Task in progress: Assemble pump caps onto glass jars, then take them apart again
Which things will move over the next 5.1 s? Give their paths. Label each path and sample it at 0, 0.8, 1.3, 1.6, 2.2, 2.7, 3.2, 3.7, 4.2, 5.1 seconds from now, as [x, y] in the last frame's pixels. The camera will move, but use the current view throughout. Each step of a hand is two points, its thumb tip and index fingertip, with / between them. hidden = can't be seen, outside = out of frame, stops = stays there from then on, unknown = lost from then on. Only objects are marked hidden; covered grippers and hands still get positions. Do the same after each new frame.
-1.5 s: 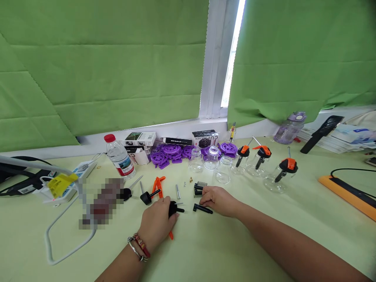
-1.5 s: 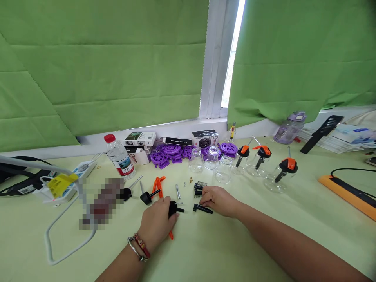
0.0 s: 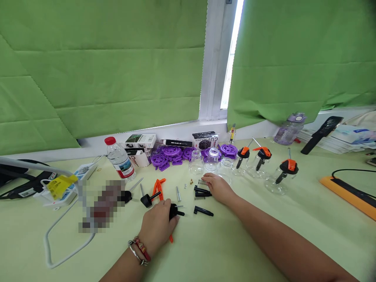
black pump cap with metal spout: [174, 211] [174, 211] [174, 211] [174, 210] [172, 211] [172, 212] [172, 212] [172, 212] [176, 207] [187, 231]
orange pump lever: [171, 237] [171, 238] [171, 238] [171, 238] [171, 238] [173, 235] [173, 235] [175, 234] [169, 233] [177, 228]
black pump tube: [203, 211] [203, 211] [203, 211] [203, 211] [202, 212] [201, 203] [201, 205] [198, 202] hidden hidden
metal coil spring: [200, 198] [200, 198] [200, 204] [205, 183] [204, 187] stops
thin metal piston rod: [180, 207] [180, 207] [181, 207] [180, 206] [180, 207] [180, 206] [180, 206] [180, 205] [186, 206] [192, 242]
left hand: [175, 216]/[171, 213] [175, 215]/[171, 213] [176, 216]/[171, 213] [175, 216]/[171, 213] [174, 218]/[170, 213] [170, 220]/[170, 215] [172, 220]/[170, 215] [172, 220]/[170, 212] [178, 215]/[182, 207] [184, 238]/[192, 232]
right hand: [208, 182]/[201, 181] [205, 185]/[200, 186] [205, 204]/[205, 209] [209, 185]/[209, 188] [207, 214]/[207, 214] [205, 203]/[206, 208] [205, 205]/[205, 207] [202, 203]/[200, 204] [191, 210]/[194, 217] [190, 220]/[194, 219]

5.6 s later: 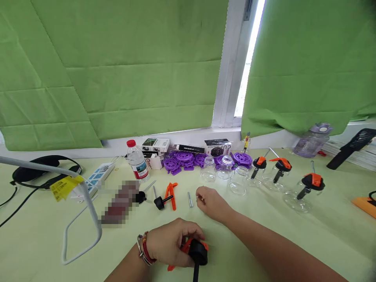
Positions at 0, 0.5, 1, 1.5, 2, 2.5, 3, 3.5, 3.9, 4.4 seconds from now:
black pump cap with metal spout: [198, 252] [180, 208] [205, 217] [214, 199] [215, 203] [168, 187] [163, 189] [158, 190] [153, 192] [153, 192]
orange pump lever: [184, 249] [174, 224] [189, 230] [182, 216] [179, 209] [175, 203] stops
thin metal piston rod: [198, 217] [192, 197] stops
clear glass jar: [254, 175] [254, 175] [254, 175] [254, 175] [254, 175] [254, 175] [254, 175] [256, 176] [262, 199] [197, 264]
black pump cap with orange lever: [260, 162] [260, 162] [260, 162] [260, 162] [260, 162] [260, 162] [260, 162] [262, 163] [277, 179] [194, 229]
black pump tube: [254, 173] [254, 173] [254, 173] [254, 173] [254, 173] [254, 173] [254, 173] [256, 174] [262, 189] hidden
left hand: [194, 270]/[206, 249] [186, 220]/[184, 209] [197, 222]/[194, 218] [180, 197]/[181, 198] [184, 199]/[187, 193] [173, 193]/[176, 187] [157, 191]/[160, 188] [158, 188]/[160, 186] [197, 208]/[193, 185] [208, 262]/[207, 227]
right hand: [200, 199]/[199, 201] [198, 204]/[196, 209] [204, 218]/[203, 214] [215, 199]/[215, 195] [212, 211]/[212, 198] [230, 210]/[223, 188] [268, 168]/[267, 155] [257, 166]/[258, 161] [269, 185]/[264, 168] [226, 222]/[220, 206]

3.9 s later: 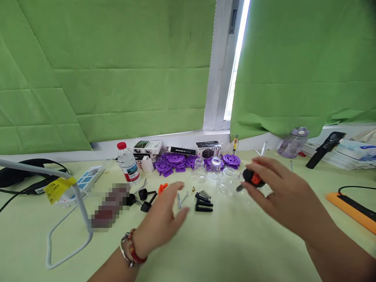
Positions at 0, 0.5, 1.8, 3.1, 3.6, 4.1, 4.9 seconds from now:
clear glass jar: [241, 196] [183, 261] [169, 255] [165, 246] stops
black pump cap with orange lever: [254, 177] [181, 228] [168, 221] [158, 208] stops
black pump tube: [241, 187] hidden [168, 253] [164, 240] stops
small brass nozzle tip: hidden hidden [202, 203] [194, 187] [196, 186] [197, 186] [192, 188]
left hand: [185, 208]/[182, 186] [193, 259]/[193, 226] [174, 257]/[179, 231] [162, 227]/[171, 213] stops
right hand: [247, 183]/[244, 168] [209, 219]/[205, 204] [201, 196]/[203, 206] [198, 186]/[195, 189] [193, 190]/[191, 193] [201, 188]/[197, 187] [195, 188]/[190, 187]

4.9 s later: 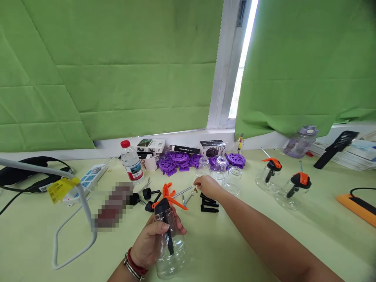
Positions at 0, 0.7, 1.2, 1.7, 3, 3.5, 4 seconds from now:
black pump tube: [210, 210] [212, 207] [213, 205] [212, 207] [217, 205] stops
clear glass jar: [170, 248] [173, 249] [173, 248] [173, 249] [201, 231] [202, 226] [202, 230]
black pump cap with orange lever: [162, 208] [163, 208] [163, 208] [164, 208] [172, 223] [169, 224] [170, 226]
black pump tube: [170, 240] [171, 240] [171, 240] [171, 241] [195, 230] [196, 224] [195, 228]
left hand: [168, 227]/[176, 213] [169, 228]/[177, 214] [169, 228]/[176, 215] [169, 229]/[176, 215] [174, 219]/[176, 223] [167, 214]/[172, 223] [169, 216]/[171, 227]
right hand: [200, 187]/[195, 187] [203, 206]/[199, 190] [211, 210]/[201, 194] [213, 204]/[204, 187] [207, 226]/[203, 220] [212, 242]/[204, 209] [210, 237]/[203, 204]

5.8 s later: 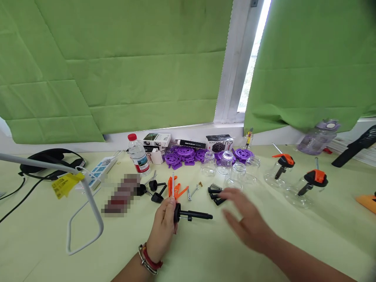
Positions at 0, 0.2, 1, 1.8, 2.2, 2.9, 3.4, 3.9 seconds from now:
black pump cap with orange lever: [177, 212] [176, 212] [181, 207] [184, 205] [186, 206] [183, 205] [181, 203] [179, 202]
black pump tube: [200, 215] [194, 218] [191, 220] [191, 217] [192, 217] [191, 220] [189, 217] [189, 216]
left hand: [175, 199]/[180, 210] [172, 200]/[175, 204] [204, 241]/[182, 193] [200, 241]/[182, 195] [195, 234]/[185, 199] [194, 226]/[184, 198] [195, 224]/[183, 200] [196, 221]/[183, 198]
right hand: [228, 212]/[224, 196] [199, 224]/[196, 226] [195, 221]/[202, 243] [192, 220]/[198, 240] [189, 220]/[195, 237] [197, 222]/[191, 226] [200, 224]/[189, 219] [201, 220]/[188, 214]

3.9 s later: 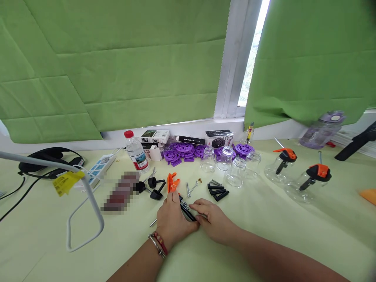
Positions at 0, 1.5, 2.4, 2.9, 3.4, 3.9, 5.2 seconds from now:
black pump cap with orange lever: [178, 199] [169, 193] [167, 193] [168, 193] [174, 199] [176, 203] [170, 202]
black pump tube: [188, 212] [183, 212] [184, 213] [183, 213] [190, 211] [215, 194] [223, 204]
left hand: [195, 217]/[181, 195] [191, 218]/[166, 182] [190, 222]/[175, 185] [190, 222]/[175, 186] [191, 215]/[182, 199] [185, 213]/[183, 203] [212, 244]/[214, 216]
right hand: [200, 216]/[187, 211] [203, 199]/[197, 188] [192, 194]/[192, 195] [193, 193]/[194, 195] [192, 214]/[197, 223] [218, 192]/[219, 199] [221, 195]/[231, 206]

